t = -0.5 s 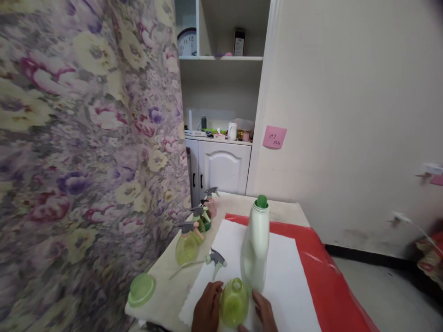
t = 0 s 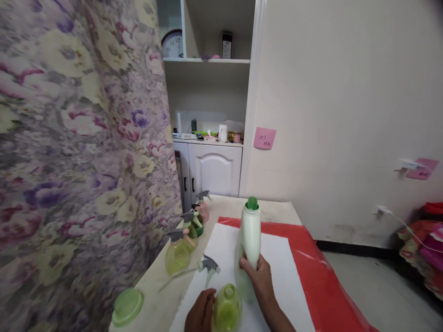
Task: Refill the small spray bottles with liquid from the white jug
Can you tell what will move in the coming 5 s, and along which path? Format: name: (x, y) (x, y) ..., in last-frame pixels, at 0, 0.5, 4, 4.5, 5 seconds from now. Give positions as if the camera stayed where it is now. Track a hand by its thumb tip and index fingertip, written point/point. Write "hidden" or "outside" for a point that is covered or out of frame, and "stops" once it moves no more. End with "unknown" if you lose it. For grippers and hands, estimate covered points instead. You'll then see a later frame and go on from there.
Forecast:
yellow-green spray bottle body: (227, 309) (227, 309) (237, 282) stops
white jug with green spout: (249, 247) (261, 244) (295, 260) stops
left hand: (214, 298)/(218, 295) (214, 297)/(217, 295) (240, 291)/(226, 264) stops
right hand: (241, 259)/(243, 261) (265, 243)/(269, 260) (306, 266)/(313, 287) unknown

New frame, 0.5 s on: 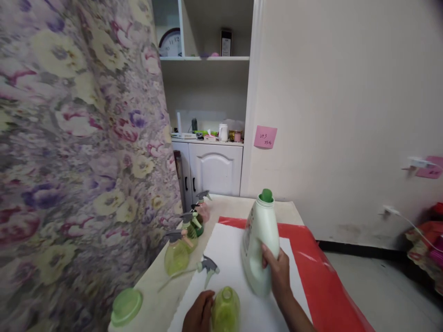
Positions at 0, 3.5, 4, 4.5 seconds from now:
yellow-green spray bottle body: (226, 311) (236, 284) stops
white jug with green spout: (260, 245) (295, 262) stops
left hand: (212, 299)/(216, 297) (239, 293)/(225, 265) stops
right hand: (264, 245)/(268, 262) (307, 270)/(314, 292) unknown

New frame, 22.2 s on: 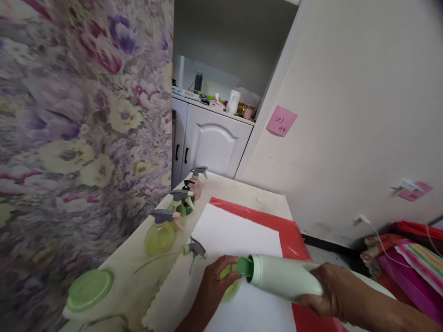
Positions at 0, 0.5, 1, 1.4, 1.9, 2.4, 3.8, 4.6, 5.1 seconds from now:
white jug with green spout: (291, 279) (291, 279) (291, 278) (291, 278) (291, 278) (291, 279) (291, 279) (295, 288) (273, 231)
right hand: (303, 298)/(315, 301) (304, 299)/(315, 302) (304, 299)/(315, 303) (303, 297)/(316, 303) (302, 298)/(315, 302) (303, 301)/(318, 303) (302, 300)/(317, 304) (304, 296)/(325, 310) (297, 226)/(296, 252)

